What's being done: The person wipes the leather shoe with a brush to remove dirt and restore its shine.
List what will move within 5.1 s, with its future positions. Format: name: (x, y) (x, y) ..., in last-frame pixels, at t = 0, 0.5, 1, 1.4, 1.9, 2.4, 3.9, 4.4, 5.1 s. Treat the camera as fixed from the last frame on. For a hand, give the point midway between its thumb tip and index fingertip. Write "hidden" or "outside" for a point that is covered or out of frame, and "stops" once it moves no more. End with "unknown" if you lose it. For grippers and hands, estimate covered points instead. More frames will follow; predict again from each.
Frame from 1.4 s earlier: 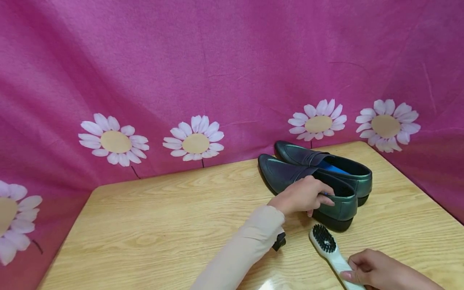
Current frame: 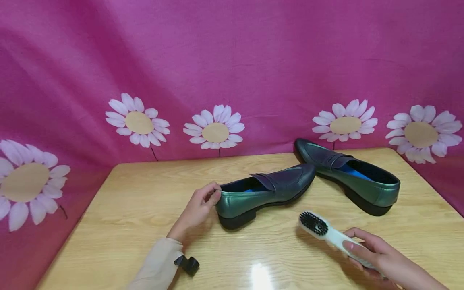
green leather loafer: (265, 193) (276, 211) (269, 206) (268, 204) (268, 209) stops
white shoe brush: hidden (284, 202) (249, 201) (237, 204) (232, 221) (230, 226) (230, 233) (233, 231) (250, 203)
left hand: (226, 194) (223, 193) (216, 189) (219, 186) (221, 188) (224, 187) stops

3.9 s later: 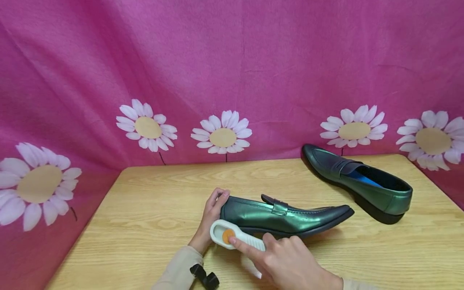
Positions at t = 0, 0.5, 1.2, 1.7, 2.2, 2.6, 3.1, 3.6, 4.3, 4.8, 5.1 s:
white shoe brush: (237, 238) (240, 235) (258, 207) (247, 221) (253, 220) (251, 227) (252, 234) (264, 215) (272, 205) (273, 208) (260, 234)
right hand: (245, 246) (250, 239) (258, 219) (253, 227) (258, 225) (260, 230) (261, 239) (267, 223) (272, 217) (273, 221) (269, 234)

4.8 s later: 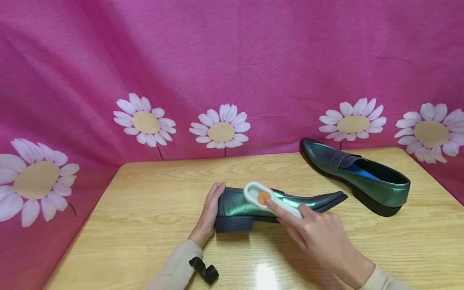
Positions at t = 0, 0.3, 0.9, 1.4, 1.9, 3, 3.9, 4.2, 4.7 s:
white shoe brush: (271, 201) (258, 228) (262, 226) (276, 209) (285, 198) (291, 206) (294, 210) (295, 209) (291, 221)
right hand: (271, 214) (267, 227) (272, 227) (281, 216) (287, 207) (293, 220) (299, 220) (300, 219) (300, 227)

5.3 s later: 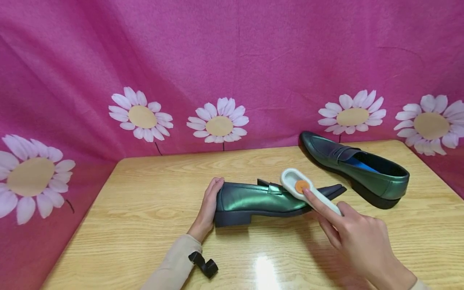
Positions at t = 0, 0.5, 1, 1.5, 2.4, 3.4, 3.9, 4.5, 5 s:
white shoe brush: (310, 192) (304, 203) (311, 203) (328, 193) hidden (310, 219) (312, 215) (329, 196) (330, 198)
right hand: (309, 205) (307, 214) (316, 213) (325, 209) unknown

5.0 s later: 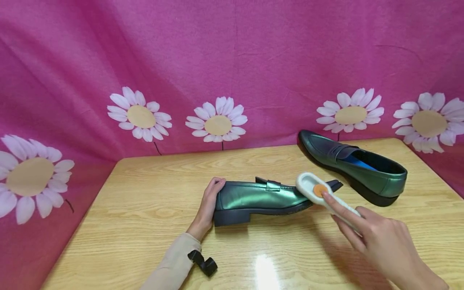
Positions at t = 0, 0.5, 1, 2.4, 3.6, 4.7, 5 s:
green leather loafer: (272, 199) (273, 201) (274, 207) (265, 205) (260, 205) (255, 209) (249, 202)
white shoe brush: (328, 196) (310, 218) (320, 210) (324, 207) (334, 197) (310, 218) (320, 194)
left hand: (229, 180) (230, 181) (224, 181) (216, 178) (211, 177) (206, 192) (203, 194)
right hand: (328, 209) (317, 225) (321, 219) (327, 212) (333, 207) (313, 222) (318, 202)

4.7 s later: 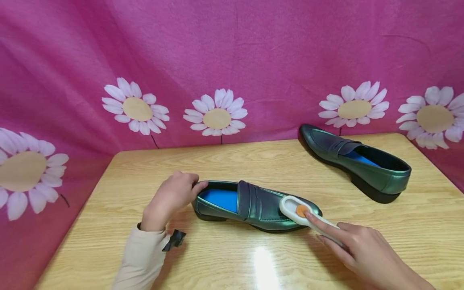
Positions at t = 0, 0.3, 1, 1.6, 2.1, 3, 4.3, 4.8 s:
white shoe brush: (310, 216) (321, 191) (308, 196) (310, 195) (298, 213) (296, 217) (303, 204) (287, 224)
right hand: (313, 220) (318, 199) (306, 206) (307, 204) (302, 214) (302, 215) (305, 208) (296, 225)

